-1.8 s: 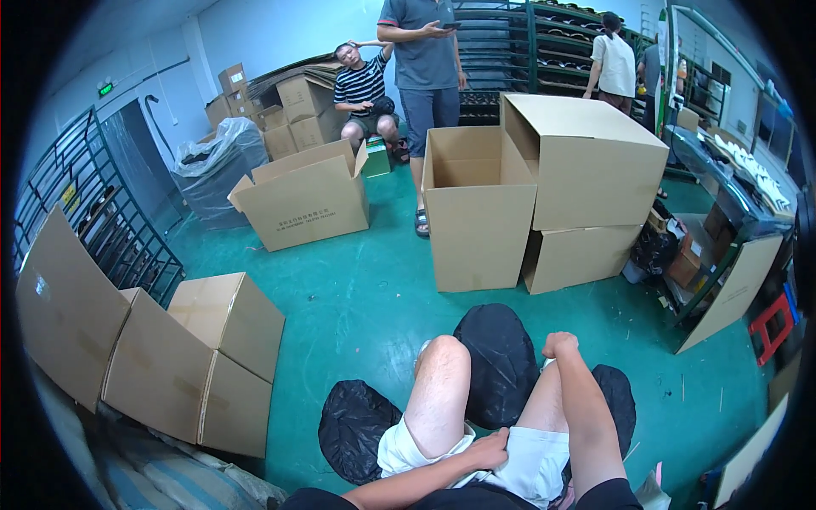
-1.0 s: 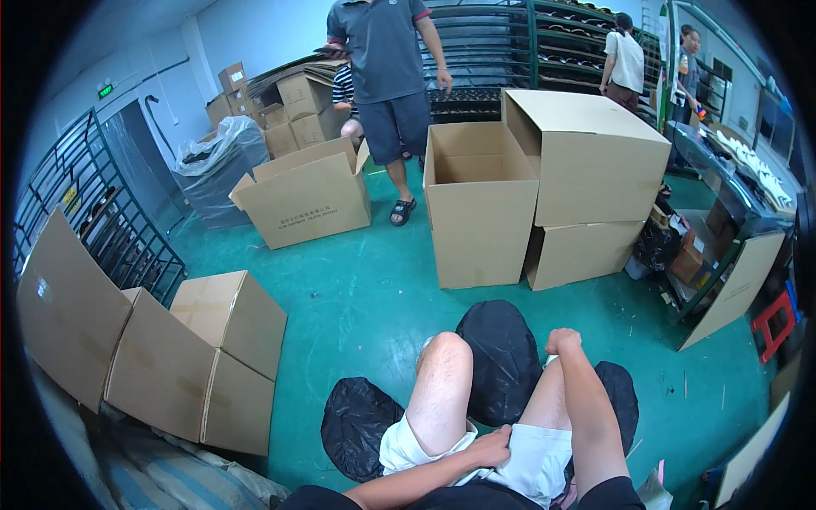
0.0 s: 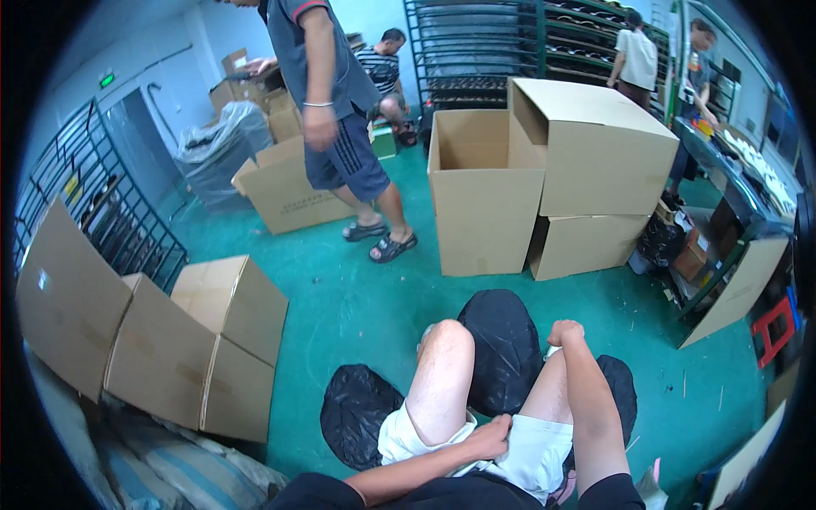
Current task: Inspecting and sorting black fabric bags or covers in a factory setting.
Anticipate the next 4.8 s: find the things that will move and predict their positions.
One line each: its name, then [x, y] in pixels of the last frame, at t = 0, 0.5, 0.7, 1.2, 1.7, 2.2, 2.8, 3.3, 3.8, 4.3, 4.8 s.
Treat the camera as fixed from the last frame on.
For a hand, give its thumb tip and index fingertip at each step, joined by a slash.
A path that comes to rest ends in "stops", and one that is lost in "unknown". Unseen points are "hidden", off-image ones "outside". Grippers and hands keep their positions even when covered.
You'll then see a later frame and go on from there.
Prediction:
black fabric cover: [358, 413] [358, 413] [358, 413] [358, 413] [365, 413] [358, 412] [346, 399] [326, 386] [324, 318] [406, 235] [478, 235]
left hand: [504, 436]/[508, 423] [384, 378]/[373, 373] [373, 419]/[370, 421] [373, 459]/[382, 489] [385, 451]/[396, 473] [377, 453]/[379, 459] [345, 423]/[344, 424] [299, 359]/[296, 362] [292, 287]/[291, 284] [388, 178]/[382, 180] [474, 196]/[467, 197]
right hand: [552, 339]/[558, 334] [564, 337]/[575, 330] [562, 337]/[574, 331] [581, 338]/[594, 335] [582, 339]/[597, 337] [576, 338]/[591, 334] [559, 338]/[573, 331] [564, 340]/[577, 333] [557, 340]/[568, 335] [558, 338]/[568, 335] [570, 342]/[573, 345]

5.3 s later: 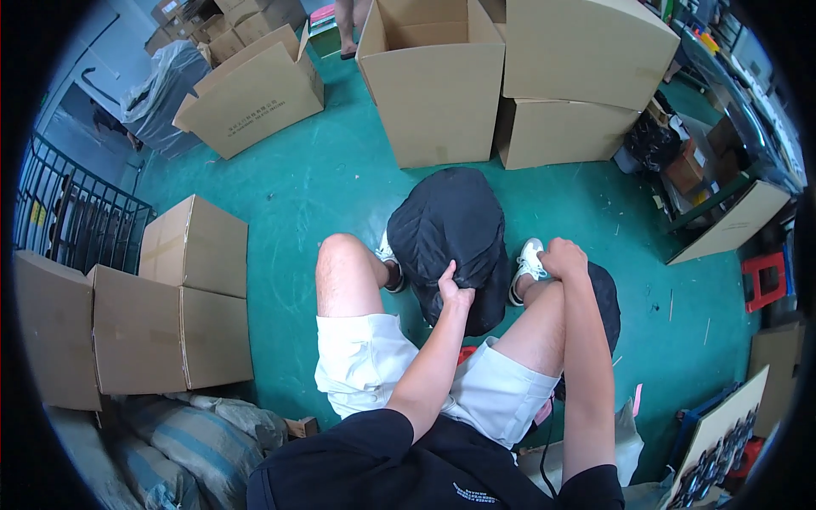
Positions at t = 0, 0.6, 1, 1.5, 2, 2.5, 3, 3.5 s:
black fabric cover: [447, 227] [452, 224] [446, 221] [447, 196] [450, 153] [455, 233] [460, 254] [459, 253]
left hand: [454, 260]/[460, 254] [455, 253]/[463, 249] [459, 243]/[453, 243] [405, 199]/[426, 195] [416, 140]/[418, 141] [422, 235]/[420, 236] [433, 289]/[426, 289] [434, 282]/[428, 284]
right hand: [542, 255]/[553, 254] [479, 247]/[457, 270] [476, 232]/[483, 227] [472, 170]/[477, 168] [488, 131]/[477, 134] [488, 232]/[496, 223] [495, 285]/[507, 274] [495, 281]/[509, 272]

